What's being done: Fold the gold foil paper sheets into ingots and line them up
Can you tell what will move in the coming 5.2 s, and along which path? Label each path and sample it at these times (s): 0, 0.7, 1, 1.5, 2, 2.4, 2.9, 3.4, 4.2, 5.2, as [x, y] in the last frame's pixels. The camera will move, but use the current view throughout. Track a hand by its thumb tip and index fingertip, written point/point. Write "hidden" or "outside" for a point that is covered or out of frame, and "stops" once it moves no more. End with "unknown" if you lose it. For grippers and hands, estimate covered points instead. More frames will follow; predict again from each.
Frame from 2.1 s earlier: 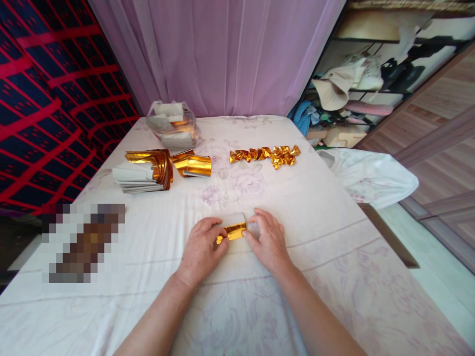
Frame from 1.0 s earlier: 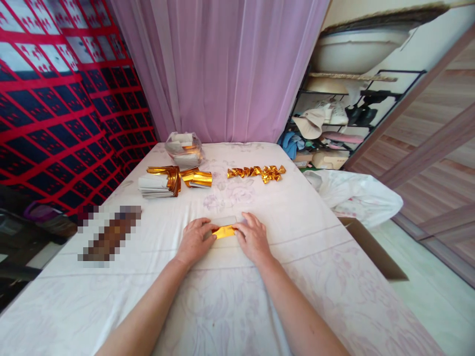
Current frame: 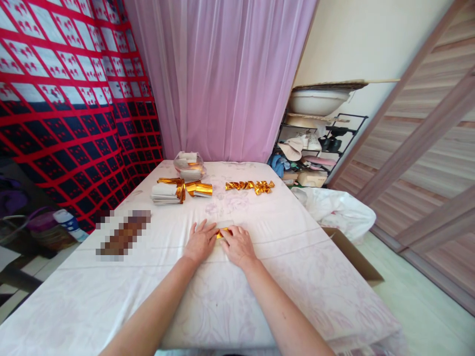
right hand: [222, 241]/[220, 232] [229, 239]/[231, 228] [226, 240]/[220, 236] [223, 236]/[220, 236] [225, 233]/[222, 237] [225, 237]/[224, 241] stops

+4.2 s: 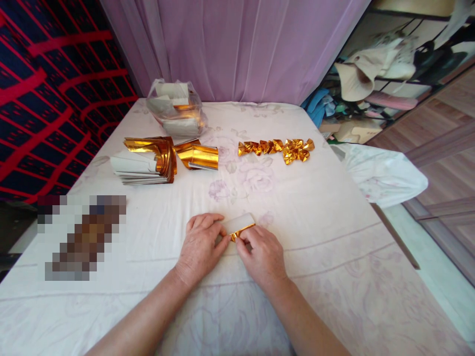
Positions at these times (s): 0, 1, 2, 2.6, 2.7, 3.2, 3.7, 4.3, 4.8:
gold foil paper sheet: [239, 226] [237, 228] [235, 230] [239, 230] [241, 233] [244, 232] [240, 238] [234, 243] [234, 244]
left hand: [227, 236]/[224, 238] [226, 234]/[225, 236] [220, 232]/[224, 232] [219, 235]/[228, 235] [226, 239]/[230, 237] [231, 231]/[231, 231] [237, 247]/[233, 239] [228, 250]/[228, 240] [228, 242]/[227, 242]
right hand: [241, 237]/[241, 244] [241, 238]/[239, 242] [240, 239]/[239, 240] [251, 241]/[243, 241] [258, 238]/[249, 239] [264, 239]/[253, 227] [260, 251]/[245, 238] [243, 249]/[233, 245] [244, 251]/[236, 249]

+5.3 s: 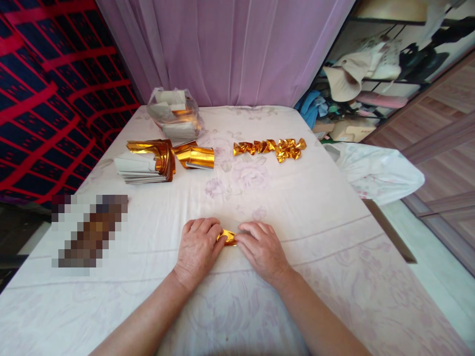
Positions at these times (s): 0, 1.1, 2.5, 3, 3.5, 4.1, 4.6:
left hand: [223, 235]/[221, 234] [227, 237]/[220, 242] [228, 240]/[221, 241] [226, 239]/[221, 241] [225, 239]/[222, 242] [223, 237]/[222, 241] [211, 234]/[219, 228]

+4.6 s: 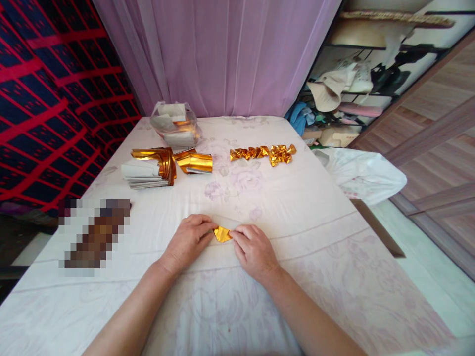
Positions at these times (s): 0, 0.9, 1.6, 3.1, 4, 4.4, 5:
gold foil paper sheet: [222, 234] [229, 236] [230, 230] [231, 230] [233, 228] [235, 225] [230, 225]
left hand: [211, 233]/[219, 228] [226, 240]/[223, 236] [224, 230]/[221, 231] [219, 232]/[227, 228] [228, 233]/[222, 231] [223, 229]/[228, 227] [231, 228]/[229, 226]
right hand: [237, 241]/[228, 235] [239, 235]/[236, 236] [239, 228]/[240, 233] [247, 229]/[245, 232] [246, 229]/[243, 225] [245, 230]/[241, 230] [238, 248]/[232, 244]

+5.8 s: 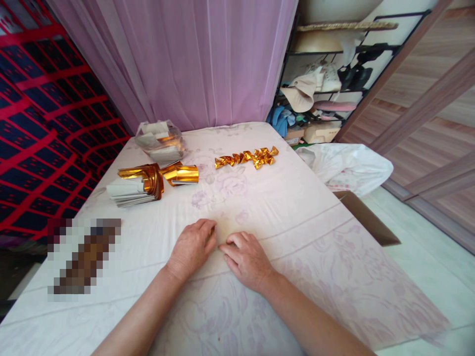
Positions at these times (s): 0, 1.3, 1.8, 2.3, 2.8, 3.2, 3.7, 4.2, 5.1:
left hand: [211, 234]/[216, 226] [209, 246]/[208, 240] [206, 248]/[208, 249] [211, 251]/[210, 245] [212, 255]/[209, 247] [210, 254]/[208, 248] [206, 247]/[208, 247] stops
right hand: [226, 255]/[220, 252] [220, 253]/[218, 251] [217, 248]/[215, 249] [220, 255]/[212, 246] [215, 247]/[215, 249] [216, 245]/[216, 247] [215, 241]/[218, 244] stops

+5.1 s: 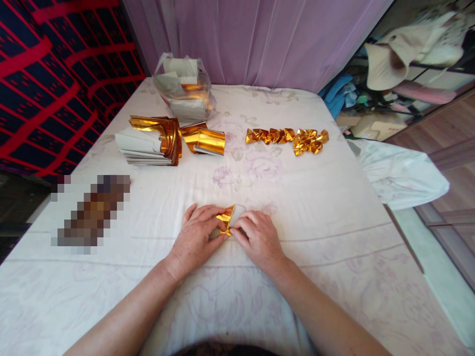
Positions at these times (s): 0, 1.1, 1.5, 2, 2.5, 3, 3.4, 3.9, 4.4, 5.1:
left hand: [224, 233]/[226, 231] [224, 233]/[225, 232] [226, 231]/[226, 231] [216, 231]/[223, 228] [214, 223]/[230, 221] [217, 228]/[227, 222] [227, 240]/[230, 227] [228, 231]/[226, 230] [230, 232]/[226, 230] [227, 229]/[224, 230]
right hand: [231, 227]/[235, 231] [235, 227]/[235, 229] [236, 226]/[235, 229] [248, 223]/[240, 218] [251, 227]/[239, 221] [240, 231]/[235, 232] [234, 234]/[232, 236] [240, 232]/[235, 232] stops

